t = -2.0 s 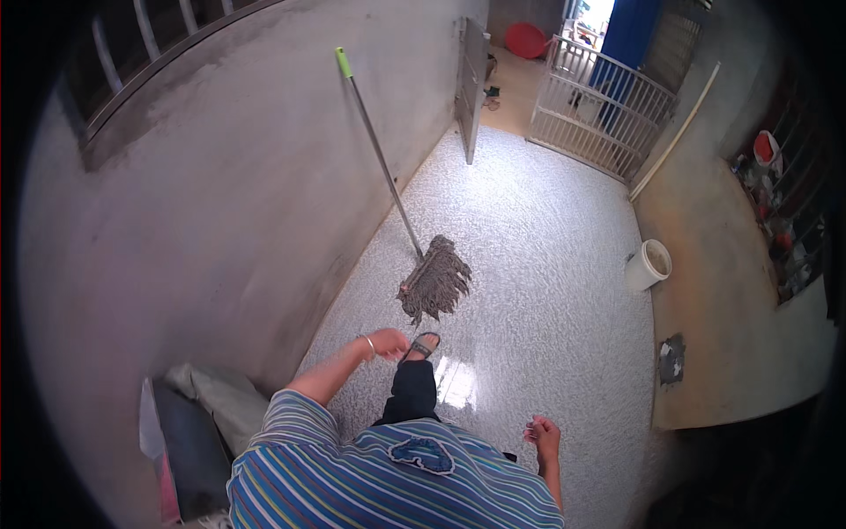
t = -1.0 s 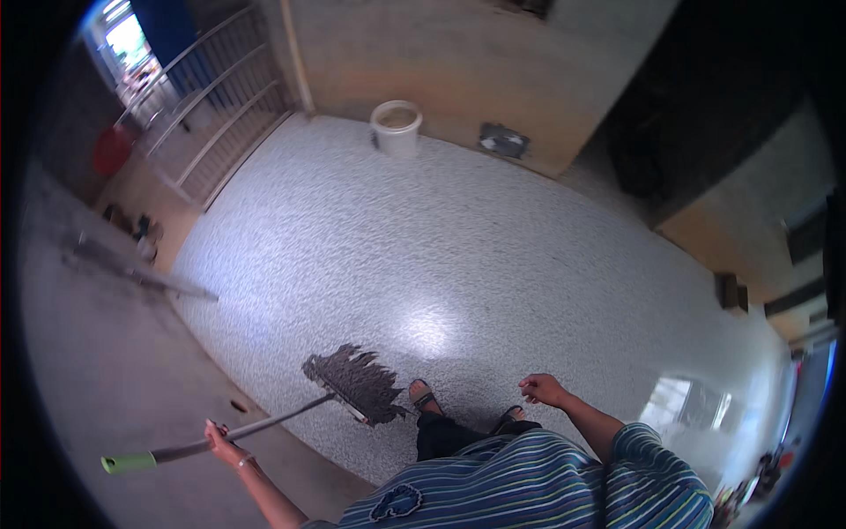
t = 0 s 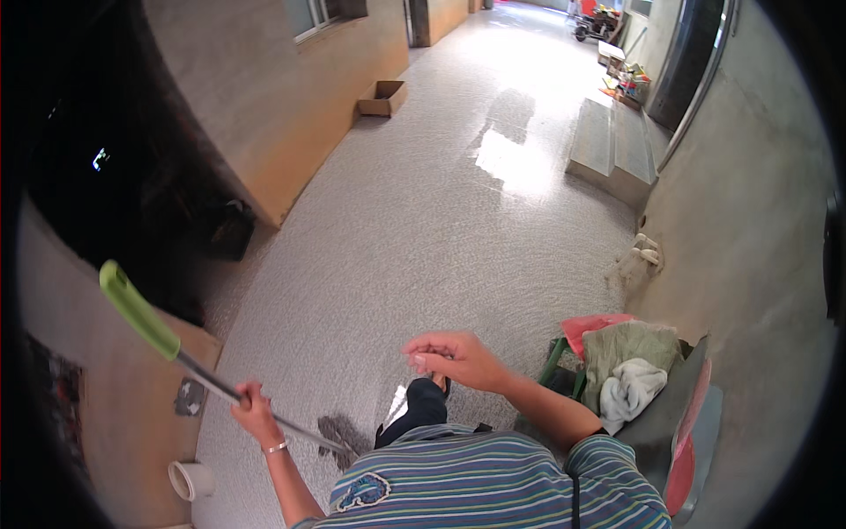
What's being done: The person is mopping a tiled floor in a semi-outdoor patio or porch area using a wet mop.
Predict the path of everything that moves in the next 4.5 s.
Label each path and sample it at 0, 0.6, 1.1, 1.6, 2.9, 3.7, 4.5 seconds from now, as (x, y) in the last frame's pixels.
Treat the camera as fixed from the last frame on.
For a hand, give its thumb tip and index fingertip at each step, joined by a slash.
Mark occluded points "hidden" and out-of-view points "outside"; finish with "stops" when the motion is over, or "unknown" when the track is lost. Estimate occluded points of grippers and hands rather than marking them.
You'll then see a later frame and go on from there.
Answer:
string mop with metal pole and green grip: (280, 422) (521, 142) (569, 148) (556, 111) (552, 45) (556, 38) (535, 69)
left hand: (254, 381)/(257, 390) (555, 187)/(561, 180) (573, 226)/(568, 225) (565, 160)/(566, 167) (485, 114)/(483, 118) (519, 56)/(517, 59) (571, 70)/(571, 71)
right hand: (423, 360)/(411, 353) (653, 160)/(615, 157) (599, 223)/(599, 227) (570, 147)/(571, 150) (545, 65)/(545, 66) (553, 56)/(553, 56) (607, 58)/(608, 61)

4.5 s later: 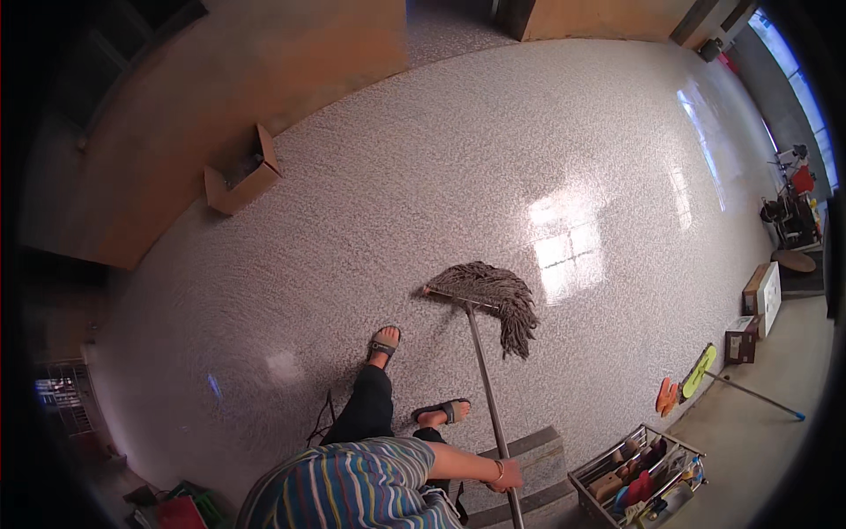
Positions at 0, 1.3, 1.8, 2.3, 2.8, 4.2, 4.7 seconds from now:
string mop with metal pole and green grip: (485, 377) (451, 393) (565, 329) (627, 189) (625, 93) (584, 77) (614, 107)
left hand: (501, 485)/(505, 482) (502, 465)/(503, 471) (546, 402)/(558, 401) (415, 230)/(415, 231) (506, 128)/(503, 132) (578, 116)/(576, 123) (595, 138)/(591, 140)
right hand: outside outside (537, 496)/(548, 480) (630, 293)/(628, 288) (636, 150)/(635, 150) (602, 92)/(609, 104) (596, 87)/(599, 104)

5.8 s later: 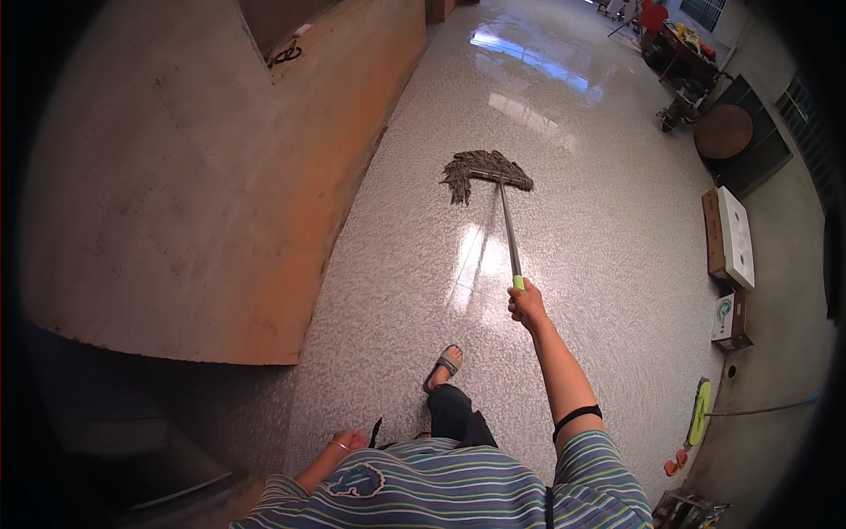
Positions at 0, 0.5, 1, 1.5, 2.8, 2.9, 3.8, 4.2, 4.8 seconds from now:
string mop with metal pole and green grip: (508, 222) (471, 285) (434, 235) (420, 87) (450, 5) (452, 4) outside outside outside
left hand: (356, 426)/(359, 430) (503, 345)/(504, 360) (474, 299)/(478, 306) (437, 125)/(441, 130) (455, 23)/(457, 25) (456, 21)/(457, 24) (483, 8)/(485, 10) outside/(498, 1) outside
right hand: (510, 294)/(514, 287) (546, 444)/(548, 421) (532, 370)/(530, 361) (432, 121)/(431, 121) (450, 10)/(452, 12) (451, 9)/(453, 11) outside outside outside

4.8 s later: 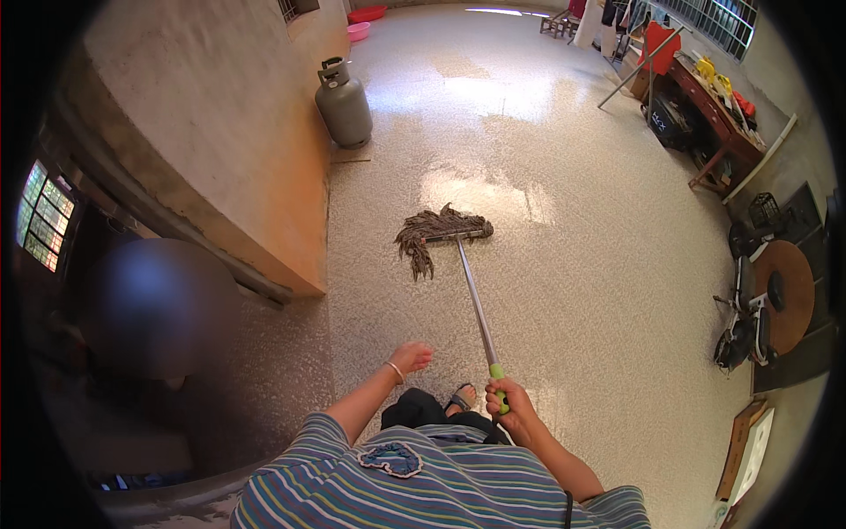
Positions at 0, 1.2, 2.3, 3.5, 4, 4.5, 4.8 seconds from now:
string mop with metal pole and green grip: (472, 288) (459, 167) (485, 71) (439, 68) (400, 47) (384, 42) (408, 39)
left hand: (422, 345)/(428, 348) (486, 215)/(493, 228) (475, 134)/(477, 139) (467, 84)/(467, 84) (418, 61)/(419, 61) (393, 58)/(398, 58) (423, 56)/(426, 53)
right hand: (493, 382)/(495, 383) (507, 228)/(505, 232) (492, 95)/(494, 97) (484, 60)/(485, 62) (436, 41)/(434, 42) (416, 32)/(415, 33) (437, 25)/(439, 27)

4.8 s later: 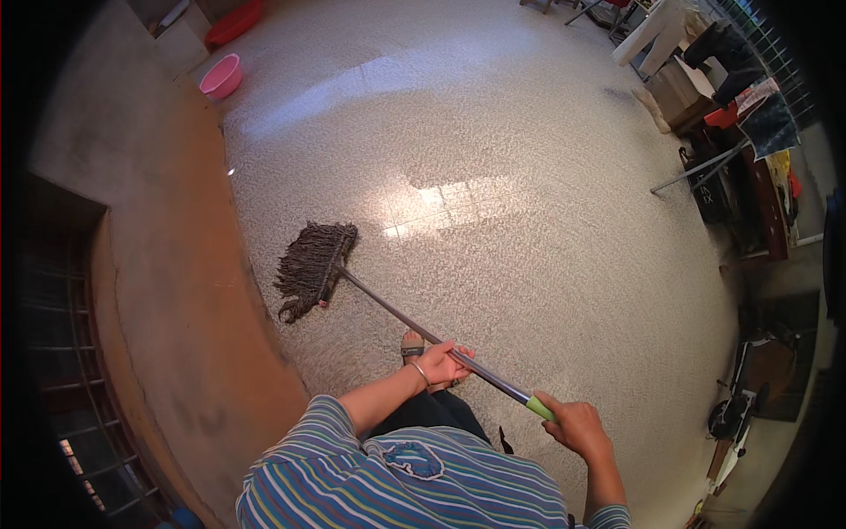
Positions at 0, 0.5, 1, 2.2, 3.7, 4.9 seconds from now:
string mop with metal pole and green grip: (400, 317) (511, 340) (472, 241) (356, 163) (328, 69) (541, 23)
left hand: (454, 340)/(465, 349) (545, 388)/(549, 395) (464, 312)/(467, 315) (439, 186)/(447, 190) (355, 112)/(356, 111) (395, 46)/(396, 48)
right hand: (550, 425)/(544, 395) (584, 490)/(595, 463) (562, 360)/(566, 336) (503, 186)/(495, 179) (363, 64)/(375, 62) (522, 41)/(529, 44)

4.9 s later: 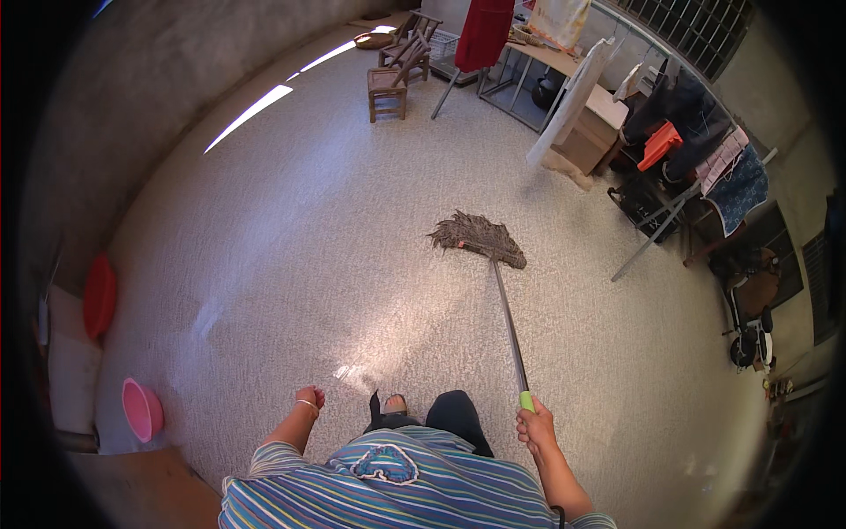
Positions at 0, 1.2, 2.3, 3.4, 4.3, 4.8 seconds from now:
string mop with metal pole and green grip: (508, 315) (494, 144) (361, 150) (424, 270) (281, 179) (283, 141)
left hand: (312, 385)/(316, 385) (431, 268)/(428, 271) (392, 185)/(392, 177) (521, 279)/(523, 277) (308, 194)/(318, 194) (308, 173)/(312, 167)
right hand: (520, 413)/(523, 397) (500, 195)/(506, 187) (434, 187)/(430, 173) (602, 243)/(600, 238) (353, 149)/(357, 145) (347, 86)/(344, 87)

